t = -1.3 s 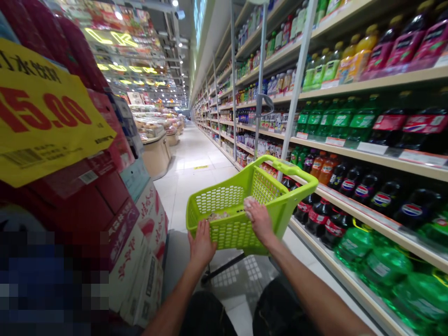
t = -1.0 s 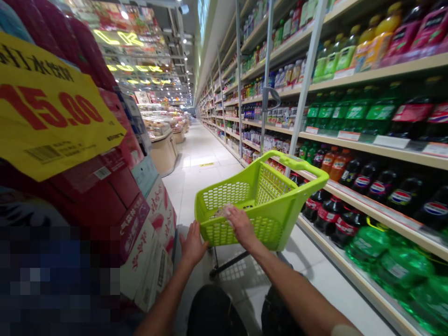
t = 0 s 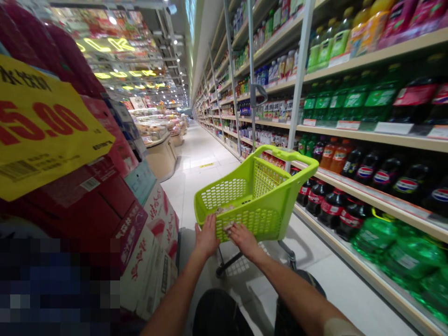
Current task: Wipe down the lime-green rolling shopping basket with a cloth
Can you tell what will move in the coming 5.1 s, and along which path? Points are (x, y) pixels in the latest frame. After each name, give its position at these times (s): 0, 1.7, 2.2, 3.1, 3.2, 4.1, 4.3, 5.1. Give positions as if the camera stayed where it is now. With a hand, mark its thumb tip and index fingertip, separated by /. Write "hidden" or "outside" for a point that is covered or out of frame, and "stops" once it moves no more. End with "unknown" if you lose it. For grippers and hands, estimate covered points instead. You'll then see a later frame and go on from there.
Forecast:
small whitish cloth: (229, 228) (266, 208) (283, 214) (295, 185) (304, 180) (266, 199) (252, 208) (210, 225)
right hand: (232, 234)/(225, 229) (273, 217)/(264, 212) (289, 215)/(281, 211) (296, 195)/(289, 193) (310, 185)/(302, 182) (270, 208)/(263, 204) (259, 218)/(251, 216) (215, 237)/(210, 236)

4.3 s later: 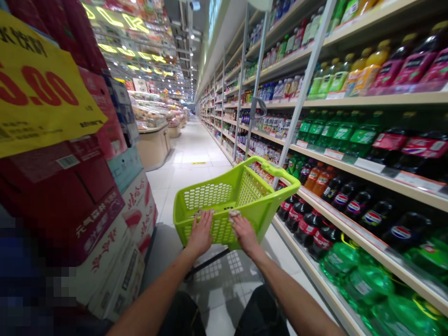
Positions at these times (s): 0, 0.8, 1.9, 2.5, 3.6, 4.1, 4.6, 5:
small whitish cloth: (234, 216) (189, 226) (223, 209) (239, 206) (230, 210) (233, 210) (238, 227) (235, 236)
left hand: (207, 236)/(210, 214) (182, 244)/(183, 222) (198, 236)/(203, 215) (201, 238)/(205, 215) (197, 243)/(197, 220) (205, 251)/(202, 227) (210, 255)/(214, 232) (209, 251)/(214, 231)
right hand: (238, 227)/(232, 224) (191, 239)/(187, 238) (219, 216)/(218, 210) (243, 209)/(238, 204) (236, 216)/(226, 208) (238, 219)/(229, 209) (244, 239)/(234, 226) (234, 248)/(226, 234)

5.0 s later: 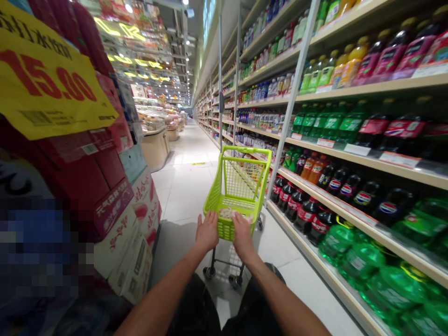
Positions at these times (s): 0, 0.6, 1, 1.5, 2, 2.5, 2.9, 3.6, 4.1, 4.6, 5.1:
small whitish cloth: (236, 217) (227, 217) (227, 218) (243, 231) (249, 244) (249, 236) (228, 241) (264, 210) stops
left hand: (213, 230)/(216, 214) (213, 234)/(222, 218) (213, 234)/(221, 218) (221, 237)/(230, 219) (222, 241)/(229, 220) (212, 239)/(219, 217) (208, 240)/(217, 219) (214, 236)/(221, 216) (220, 238)/(225, 217) (221, 238)/(225, 217) (220, 232)/(225, 215)
right hand: (235, 227)/(228, 215) (235, 228)/(225, 217) (233, 234)/(225, 224) (250, 239)/(243, 232) (258, 241)/(250, 234) (255, 242)/(247, 230) (233, 246)/(223, 238) (262, 218)/(254, 207) stops

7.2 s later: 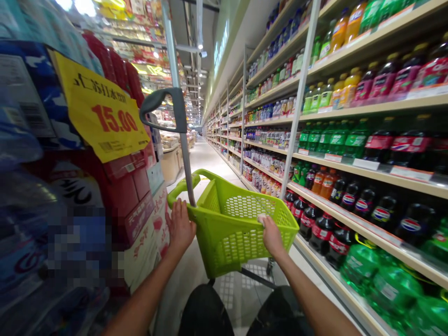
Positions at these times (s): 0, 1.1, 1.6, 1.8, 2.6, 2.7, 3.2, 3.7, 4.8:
lime-green rolling shopping basket: (234, 226) (237, 226) (237, 226) (236, 222) (233, 220) (232, 220) (231, 216) stops
small whitish cloth: (262, 219) (179, 152) (186, 190) (199, 238) (219, 240) (226, 247) (237, 229) (241, 237) (265, 214)
left hand: (193, 223)/(190, 202) (174, 220)/(180, 199) (175, 221)/(180, 199) (176, 221)/(181, 199) (208, 227)/(214, 208) (209, 230)/(216, 212) (235, 234)/(237, 232) (241, 236)/(246, 239) (244, 237)/(248, 222)
right hand: (265, 229)/(256, 218) (193, 171)/(178, 162) (196, 201)/(184, 194) (205, 246)/(194, 240) (226, 241)/(218, 234) (230, 248)/(222, 241) (239, 241)/(238, 225) (239, 241)/(239, 231) (269, 235)/(262, 223)

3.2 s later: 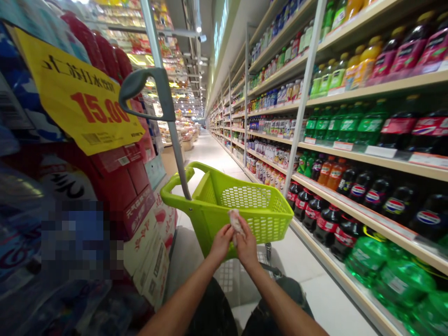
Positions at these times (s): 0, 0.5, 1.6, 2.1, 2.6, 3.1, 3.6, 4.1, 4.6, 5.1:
small whitish cloth: (236, 222) (239, 231) (266, 207) (288, 216) (288, 224) (273, 239) (258, 227) (250, 218) (239, 208) (221, 206)
left hand: (234, 228)/(236, 226) (240, 229)/(245, 232) (243, 231)/(248, 215) (244, 233)/(249, 216) (241, 235)/(247, 218) (236, 241)/(241, 223) (233, 239)/(237, 221) (226, 240)/(230, 222) (216, 239)/(220, 221) (206, 240)/(210, 221)
right hand: (238, 235)/(237, 219) (238, 235)/(238, 225) (270, 228)/(262, 216) (291, 235)/(283, 222) (292, 240)/(283, 224) (280, 245)/(269, 233) (267, 242)/(256, 228) (258, 238)/(249, 225) (247, 232)/(238, 219) (231, 228)/(220, 215)

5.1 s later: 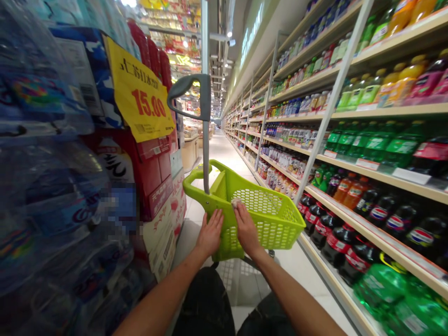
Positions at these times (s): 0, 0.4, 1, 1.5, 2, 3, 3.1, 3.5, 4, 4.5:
small whitish cloth: (236, 203) (226, 206) (209, 201) (220, 195) (239, 201) (309, 224) (306, 225) (295, 229) (268, 214) (251, 214)
left hand: (218, 234)/(223, 216) (205, 235)/(211, 216) (195, 236)/(200, 216) (201, 224)/(205, 205) (217, 217)/(222, 200) (239, 225)/(245, 210) (243, 227)/(250, 213) (252, 236)/(259, 223) (237, 235)/(244, 220) (226, 235)/(232, 219)
right hand: (242, 226)/(234, 212) (232, 227)/(224, 214) (215, 223)/(206, 211) (228, 210)/(221, 197) (246, 218)/(239, 204) (297, 231)/(292, 217) unknown

